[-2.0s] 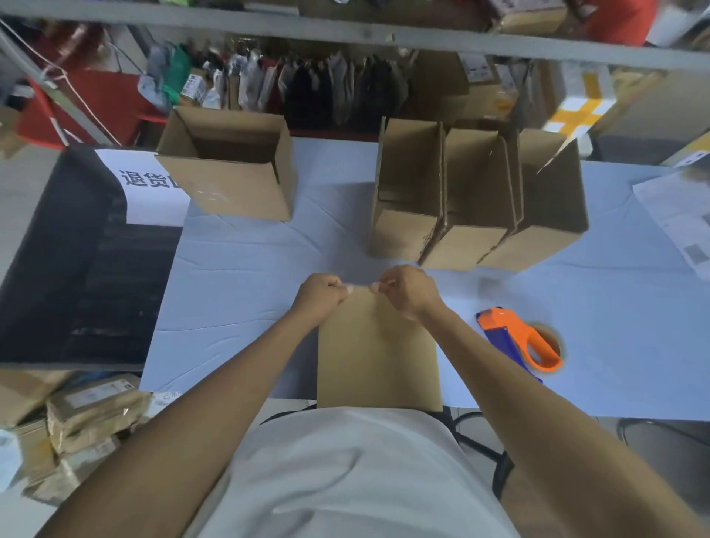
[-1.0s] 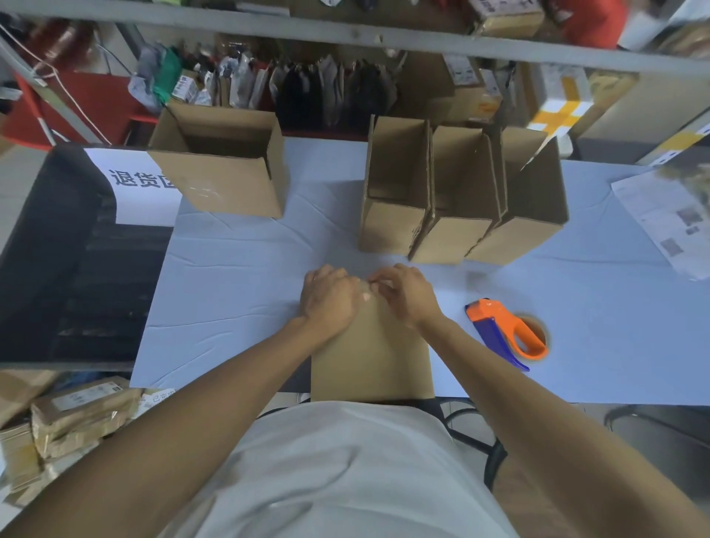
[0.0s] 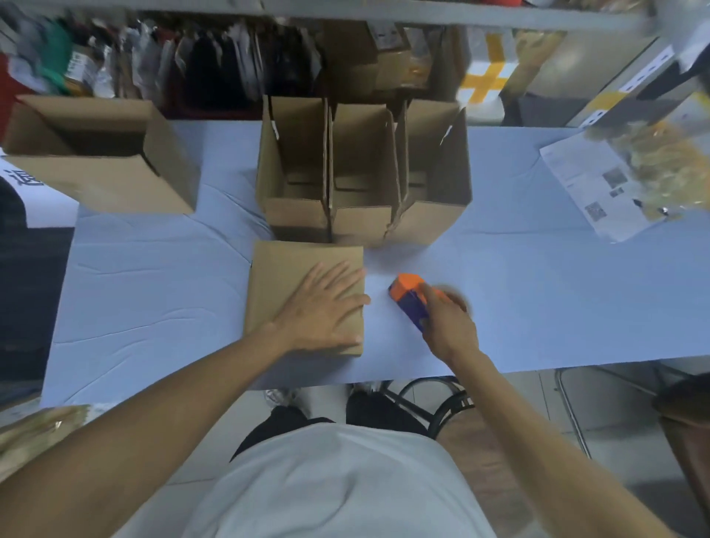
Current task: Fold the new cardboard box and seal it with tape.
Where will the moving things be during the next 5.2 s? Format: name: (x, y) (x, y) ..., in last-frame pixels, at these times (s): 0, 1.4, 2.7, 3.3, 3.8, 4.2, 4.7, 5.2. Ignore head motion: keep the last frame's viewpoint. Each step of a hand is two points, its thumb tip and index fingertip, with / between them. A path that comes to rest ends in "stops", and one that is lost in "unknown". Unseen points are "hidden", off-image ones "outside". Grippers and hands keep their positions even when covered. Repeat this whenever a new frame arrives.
brown cardboard box: (305, 298) (311, 300) (310, 301) (295, 299) (297, 300) (297, 300) (295, 300) (291, 299)
orange and blue tape dispenser: (425, 303) (428, 292) (407, 295) (429, 291) (393, 295) (414, 309) (404, 310) (401, 329)
left hand: (362, 335)/(369, 296) (335, 271)/(333, 279) (372, 293)/(373, 298) (353, 294)/(355, 296) (353, 291)/(356, 292) (306, 301)/(304, 304) (317, 295)/(292, 288) (353, 311)/(341, 302)
right hand: (429, 319)/(422, 287) (432, 317)/(425, 280) (409, 304)/(405, 284) (434, 312)/(433, 285) (400, 327)/(391, 283) (423, 334)/(412, 297) (417, 332)/(406, 300) (401, 340)/(403, 323)

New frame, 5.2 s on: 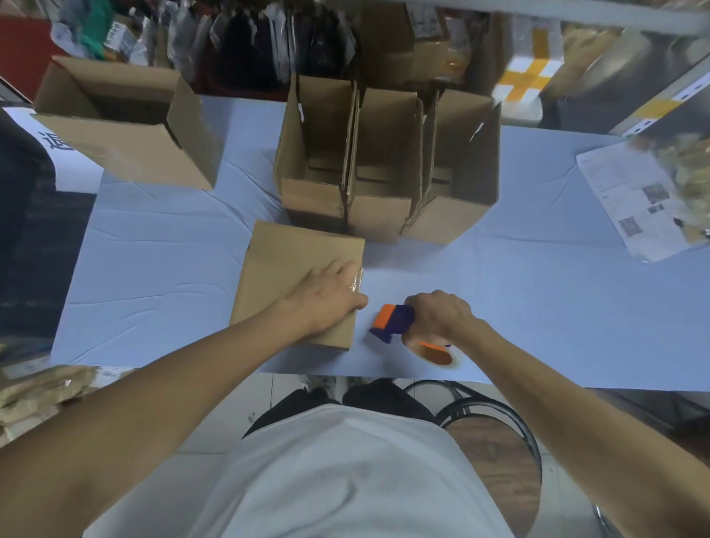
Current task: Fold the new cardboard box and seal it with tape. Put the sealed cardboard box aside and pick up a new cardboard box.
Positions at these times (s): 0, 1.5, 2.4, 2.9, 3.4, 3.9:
brown cardboard box: (298, 284) (301, 284) (265, 300) (187, 246) (119, 214) (113, 210)
orange and blue tape dispenser: (408, 327) (400, 295) stops
left hand: (361, 303)/(350, 292) (285, 300)/(240, 263) (219, 312)/(183, 277) (131, 278)/(91, 239) (31, 246)/(11, 202) (165, 201)/(136, 117)
right hand: (407, 338)/(411, 321) (344, 290)/(342, 294) (302, 294)/(311, 263) (221, 264)/(222, 209) (132, 239)/(146, 204) (230, 229)/(259, 162)

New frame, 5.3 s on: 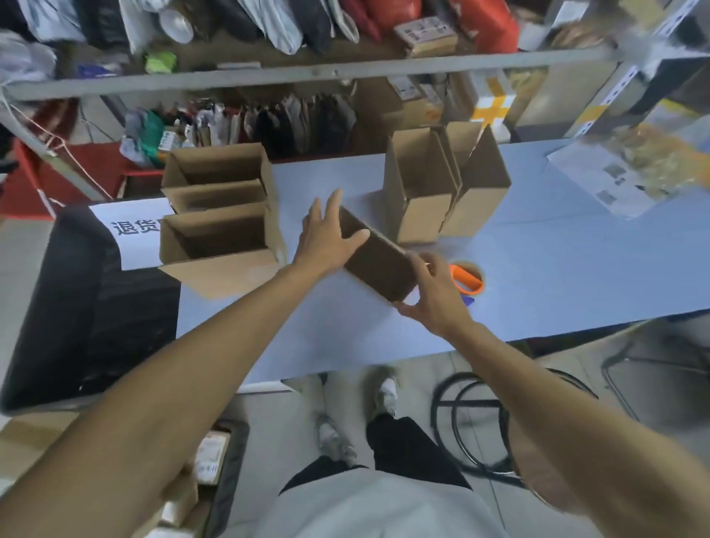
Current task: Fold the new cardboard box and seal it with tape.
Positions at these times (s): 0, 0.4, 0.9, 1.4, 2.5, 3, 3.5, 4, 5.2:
orange and blue tape dispenser: (464, 281) (464, 281) (446, 276) (454, 260) (449, 259) (473, 264) (458, 268) (459, 269) (464, 256)
brown cardboard box: (375, 255) (365, 292) (364, 295) (386, 289) (392, 282) (392, 282) (394, 282) (395, 278) (396, 276)
left hand: (366, 229)/(340, 193) (372, 300)/(353, 266) (407, 308)/(389, 261) (437, 276)/(419, 240) (423, 252)/(424, 250) (409, 262)/(411, 262) (404, 258)/(390, 259) (438, 263)/(429, 255) (437, 254)/(439, 253)
right hand: (394, 305)/(404, 256) (401, 332)/(396, 294) (450, 281)/(452, 269) (470, 266)/(463, 243) (462, 273)/(450, 242) (490, 273)/(477, 250) (478, 276)/(465, 255) (478, 275)/(471, 257) (481, 266)/(463, 239)

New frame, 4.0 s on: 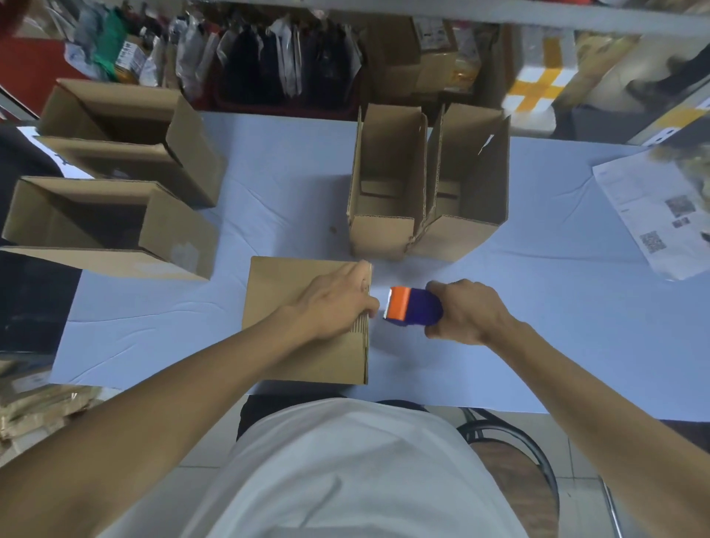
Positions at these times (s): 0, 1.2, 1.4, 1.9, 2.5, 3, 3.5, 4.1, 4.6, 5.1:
orange and blue tape dispenser: (415, 307) (412, 307) (406, 309) (425, 329) (403, 333) (422, 314) (401, 313) (429, 304) (406, 305) (424, 299)
left hand: (373, 310)/(362, 297) (368, 302)/(371, 300) (360, 303)/(362, 309) (332, 318)/(331, 325) (343, 324)/(374, 315) (361, 288)/(366, 296) (356, 298)/(356, 303) (326, 282)/(314, 294) (344, 284)/(350, 279) (363, 303)/(376, 298)
right hand: (427, 332)/(428, 302) (419, 335)/(410, 288) (414, 339)/(404, 292) (437, 351)/(428, 319) (414, 355)/(417, 330) (427, 343)/(427, 309) (408, 344)/(402, 299) (442, 332)/(435, 298) (420, 329)/(417, 304) (413, 318)/(417, 284)

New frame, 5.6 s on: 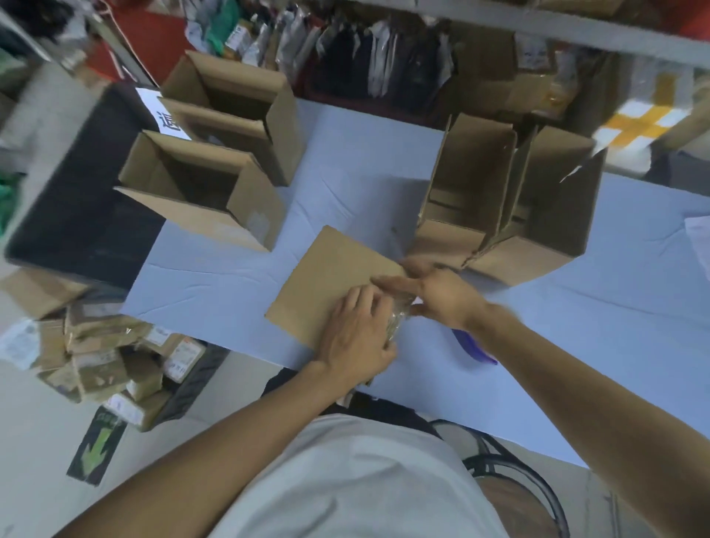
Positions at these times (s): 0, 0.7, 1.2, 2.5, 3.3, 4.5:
brown cardboard box: (341, 302) (330, 316) (318, 316) (320, 305) (333, 298) (319, 334)
left hand: (388, 346)/(382, 310) (341, 290)/(337, 290) (326, 277)/(332, 276) (294, 257)/(298, 258) (302, 308)/(304, 253) (339, 313)/(344, 266)
right hand: (401, 314)/(378, 274) (350, 295)/(349, 285) (357, 283)/(350, 270) (387, 309)/(381, 304) (346, 345)/(393, 318) (370, 338)/(390, 316)

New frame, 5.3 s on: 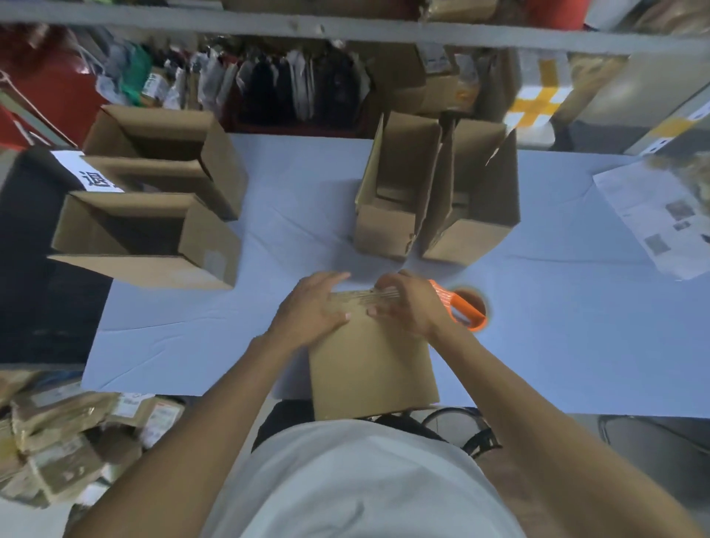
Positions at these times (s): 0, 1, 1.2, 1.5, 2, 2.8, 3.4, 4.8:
orange and blue tape dispenser: (459, 307) (459, 307) (459, 307) (442, 294) (446, 309) (438, 322) (441, 311) (442, 306)
brown cardboard box: (372, 354) (377, 340) (370, 338) (344, 332) (334, 323) (335, 320) (336, 318) (340, 317)
left hand: (348, 316)/(344, 274) (365, 274)/(355, 277) (383, 319)/(367, 297) (378, 337)/(384, 299) (365, 340)/(390, 329) (373, 308)/(375, 314) (352, 299)/(352, 309) (396, 300)/(402, 296)
right hand: (369, 309)/(378, 291) (383, 286)/(384, 289) (384, 284)/(385, 287) (427, 287)/(442, 299) (449, 313)/(456, 301) (452, 348)/(444, 308) (460, 335)/(448, 297) (452, 333)/(449, 292)

